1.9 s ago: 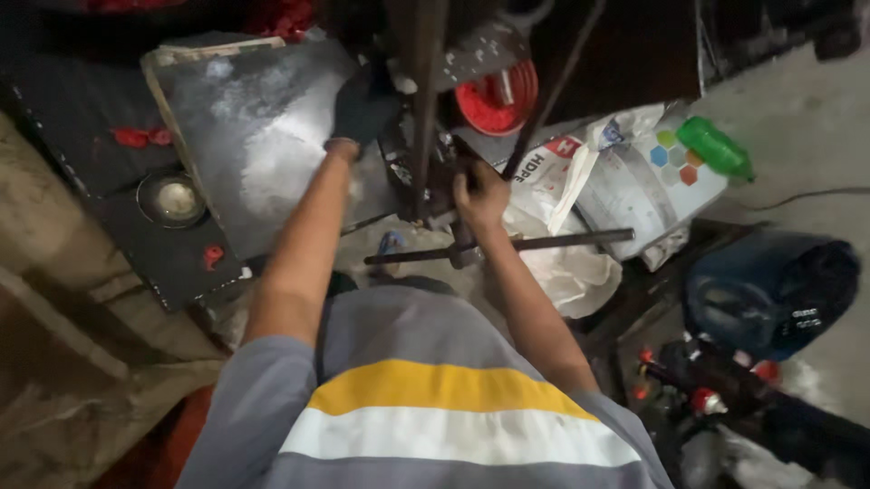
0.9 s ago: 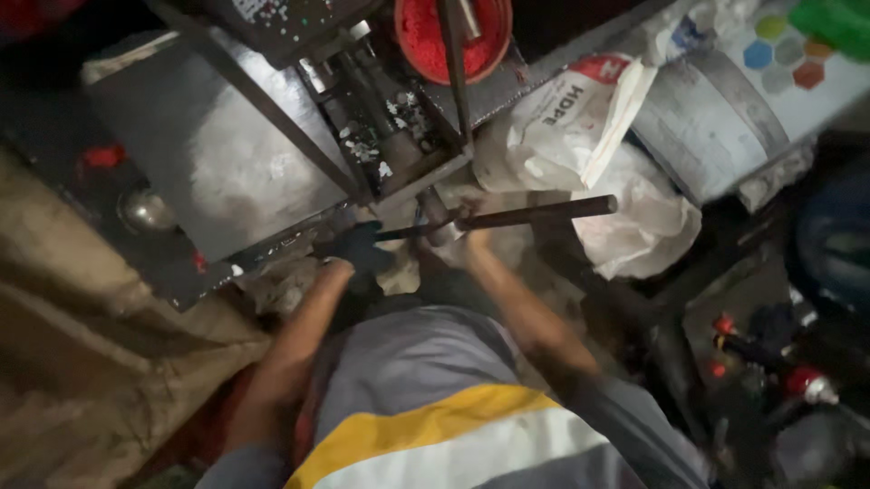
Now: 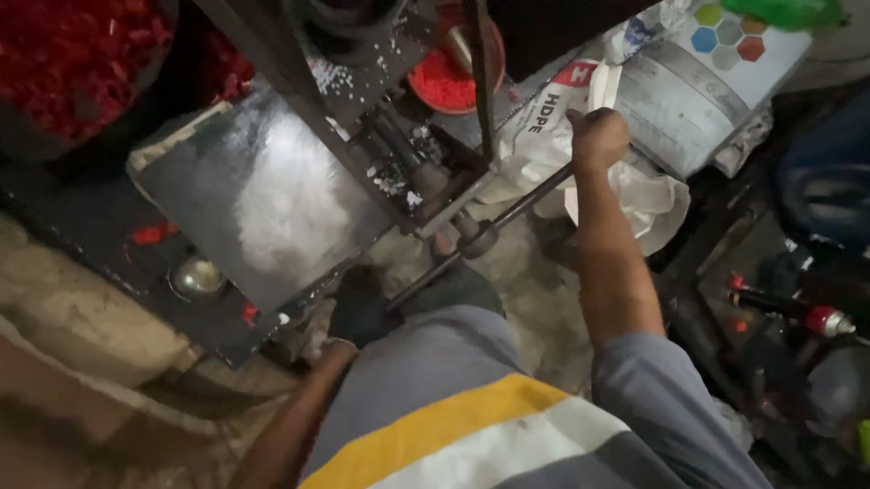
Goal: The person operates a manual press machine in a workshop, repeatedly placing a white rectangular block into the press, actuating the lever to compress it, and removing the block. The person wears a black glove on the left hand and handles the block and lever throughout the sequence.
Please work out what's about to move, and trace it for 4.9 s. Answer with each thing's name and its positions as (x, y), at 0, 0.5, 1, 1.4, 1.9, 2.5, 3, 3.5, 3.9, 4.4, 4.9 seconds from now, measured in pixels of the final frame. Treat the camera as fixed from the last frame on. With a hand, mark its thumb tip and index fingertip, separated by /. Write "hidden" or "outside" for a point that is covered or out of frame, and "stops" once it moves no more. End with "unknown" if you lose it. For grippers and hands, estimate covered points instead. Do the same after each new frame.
steel T-bar clamp handle: (476, 239) (501, 250) stops
left hand: (398, 318)/(384, 304) (395, 196)/(389, 182) (394, 194)/(406, 202) (400, 200)/(408, 202) (404, 194)/(409, 193) (402, 195)/(412, 203) (403, 194)/(408, 193) (401, 197)/(406, 192) (405, 196)/(411, 192) (400, 192)/(409, 187) (380, 159)/(387, 159)
right hand: (571, 114)/(590, 122) (659, 50)/(667, 44) unknown

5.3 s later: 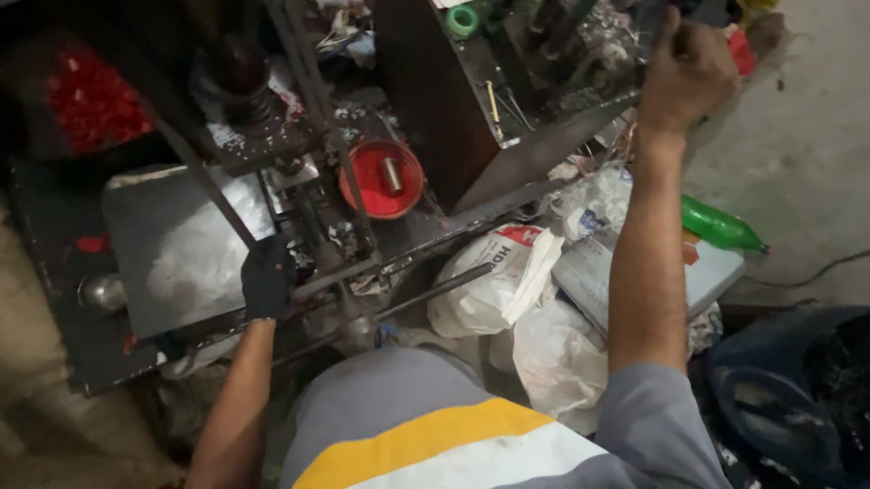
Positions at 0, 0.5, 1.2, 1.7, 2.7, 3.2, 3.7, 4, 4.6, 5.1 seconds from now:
steel T-bar clamp handle: (356, 330) (345, 327) (377, 322) (361, 327) (377, 330) stops
metal mold half with guide pins: (292, 171) (292, 171) hidden hidden hidden (284, 192) (201, 218) (165, 242) (144, 242) (157, 245)
metal mold half with cavity: (296, 178) (296, 178) hidden hidden hidden (291, 199) (214, 241) (187, 263) (172, 261) (182, 261)
left hand: (280, 246)/(286, 247) (266, 369)/(259, 358) (293, 354)/(291, 354) (290, 335)/(301, 333) (286, 205)/(276, 187) (272, 226)/(256, 200) (229, 263)/(170, 213) (205, 285)/(137, 242) (189, 276)/(111, 244) (128, 262)/(132, 252)
right hand: (671, 20)/(676, 42) (623, 108)/(646, 76) (521, 247)/(506, 270) (207, 406)/(210, 400) (342, 173)/(343, 172) (327, 188)/(325, 185) (321, 175)/(328, 166) (322, 173)/(330, 157) (371, 168)/(379, 159) (209, 275)/(213, 262)

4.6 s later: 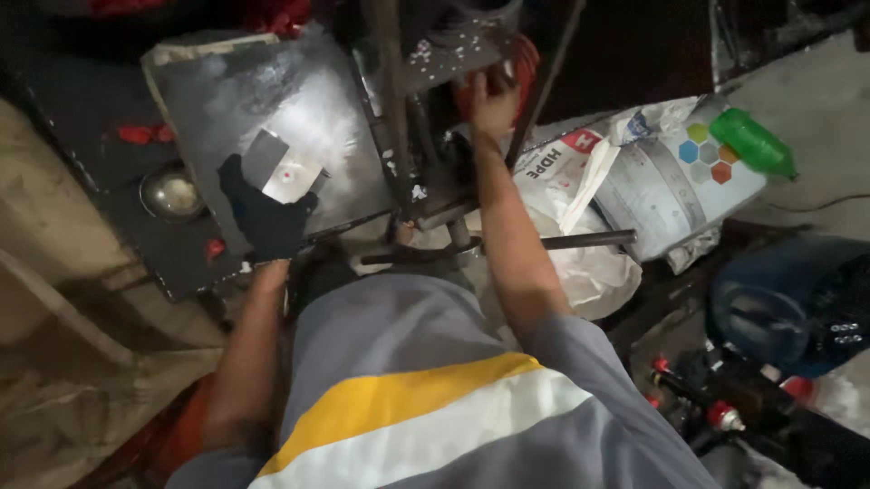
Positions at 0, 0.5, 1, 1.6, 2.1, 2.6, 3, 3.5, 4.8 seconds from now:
metal mold half with guide pins: (268, 156) (268, 158) (274, 154) (290, 163) (289, 166) (290, 175) (296, 181) (254, 158) (243, 174)
metal mold half with cavity: (292, 178) (296, 176) (299, 171) (314, 181) (312, 181) (313, 190) (318, 194) (290, 176) (329, 198)
left hand: (313, 195)/(235, 158) (246, 177)/(239, 164) (261, 154)/(263, 177) (303, 183)/(252, 136) (306, 191)/(259, 152) (305, 187)/(260, 155) (311, 194)/(267, 159) (258, 136)/(236, 128) (345, 234)/(303, 205)
right hand: (483, 75)/(491, 64) (358, 200)/(361, 186) (302, 205)/(296, 133) (310, 191)/(318, 133) (319, 205)/(322, 149) (320, 206)/(326, 152) (306, 213)/(318, 163) (288, 211)/(311, 138) (343, 214)/(354, 179)

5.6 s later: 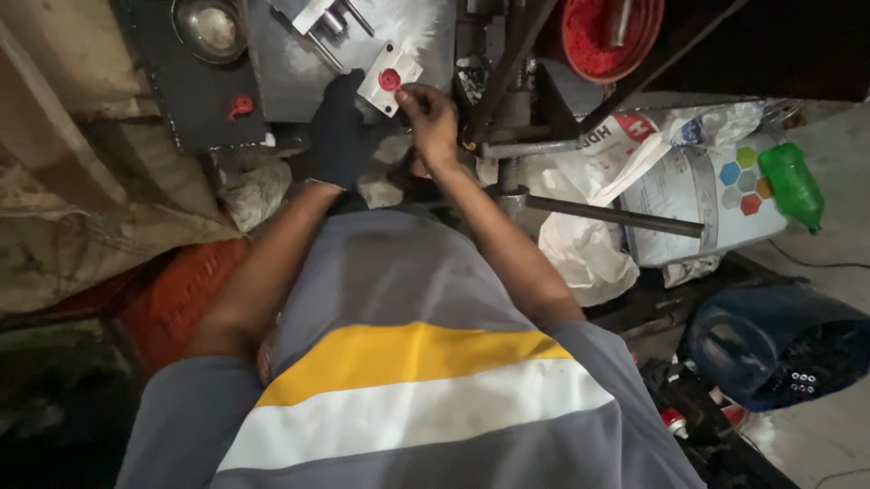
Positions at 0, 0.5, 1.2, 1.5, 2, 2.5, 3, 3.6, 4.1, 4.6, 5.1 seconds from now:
metal mold half with guide pins: (310, 12) (310, 12) (316, 6) outside (346, 13) (346, 4) (356, 15) (385, 33) (367, 59) outside outside
metal mold half with cavity: (390, 79) (397, 83) (399, 96) (392, 74) (375, 75) (380, 73) (371, 47) (389, 58) (377, 94) outside outside
small red molded plastic cap: (390, 80) outside hidden hidden hidden hidden hidden hidden hidden hidden hidden
left hand: (387, 122)/(357, 78) (330, 111)/(336, 99) outside outside outside outside outside (394, 76)/outside (381, 121)/(330, 29) (469, 26)/outside (505, 6)/outside
right hand: (401, 99)/(403, 96) outside (381, 125)/(424, 70) (373, 99)/(421, 38) (357, 97)/(408, 34) (358, 101)/(413, 38) (346, 74)/(408, 8) (548, 128)/(556, 121) (540, 118)/(550, 103) (540, 123)/(548, 109) (536, 116)/(544, 107)

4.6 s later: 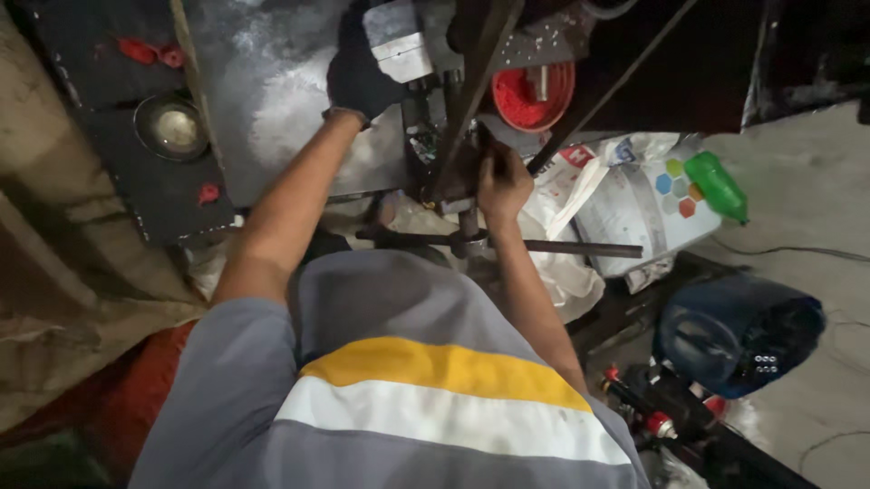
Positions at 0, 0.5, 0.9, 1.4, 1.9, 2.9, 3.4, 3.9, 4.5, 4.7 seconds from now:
steel T-bar clamp handle: (469, 243) (469, 243) (469, 243) (458, 249) (450, 237) (478, 228) (506, 259) stops
metal mold half with guide pins: (391, 26) (422, 16) (441, 32) (501, 73) stops
metal mold half with cavity: (404, 58) (439, 37) (449, 50) (493, 79) stops
left hand: (413, 83)/(360, 1) (441, 63)/(414, 5) (442, 58)/(433, 20) (301, 171)/(305, 159) (374, 239)/(363, 224) (370, 251)/(368, 211) (430, 134)/(429, 133) (426, 140)/(429, 147) (435, 144)/(438, 152) (435, 145)/(438, 153)
right hand: (490, 157)/(494, 144) (486, 151)/(491, 142) (492, 146)/(497, 140) (509, 233)/(513, 224) (508, 224)/(489, 223) (589, 184)/(596, 200) (735, 166)/(743, 164) unknown

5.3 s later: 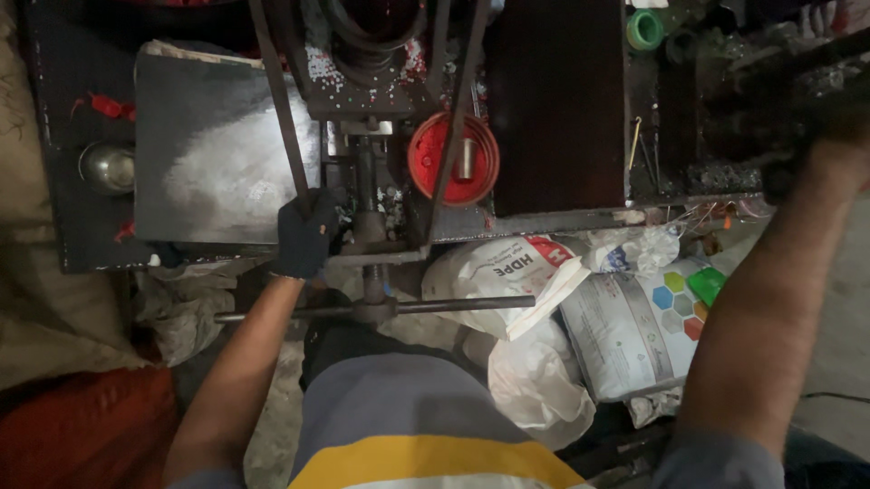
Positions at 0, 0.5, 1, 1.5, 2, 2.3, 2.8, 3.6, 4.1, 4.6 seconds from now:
steel T-bar clamp handle: (375, 308) (375, 308) (375, 308) (375, 308) (375, 303) (390, 304) (393, 298) (385, 316) stops
long dark press lever: (809, 106) (805, 109) (811, 92) (827, 43) hidden hidden hidden hidden hidden hidden
left hand: (329, 196)/(338, 202) (325, 198)/(334, 207) (328, 199)/(335, 201) (319, 196)/(317, 187) (288, 314)/(286, 283) (286, 298)/(283, 274) (312, 306)/(316, 292) (170, 229)/(108, 196) (306, 171)/(278, 131) (324, 145)/(300, 98)
right hand: (809, 58)/(820, 76) (811, 60)/(820, 74) (807, 48)/(820, 59) (847, 129)/(851, 145) (821, 168)/(830, 160) (573, 277)/(557, 274) (546, 309)/(517, 327) (213, 294)/(224, 290) (397, 146)/(398, 144) (388, 150)/(392, 143)

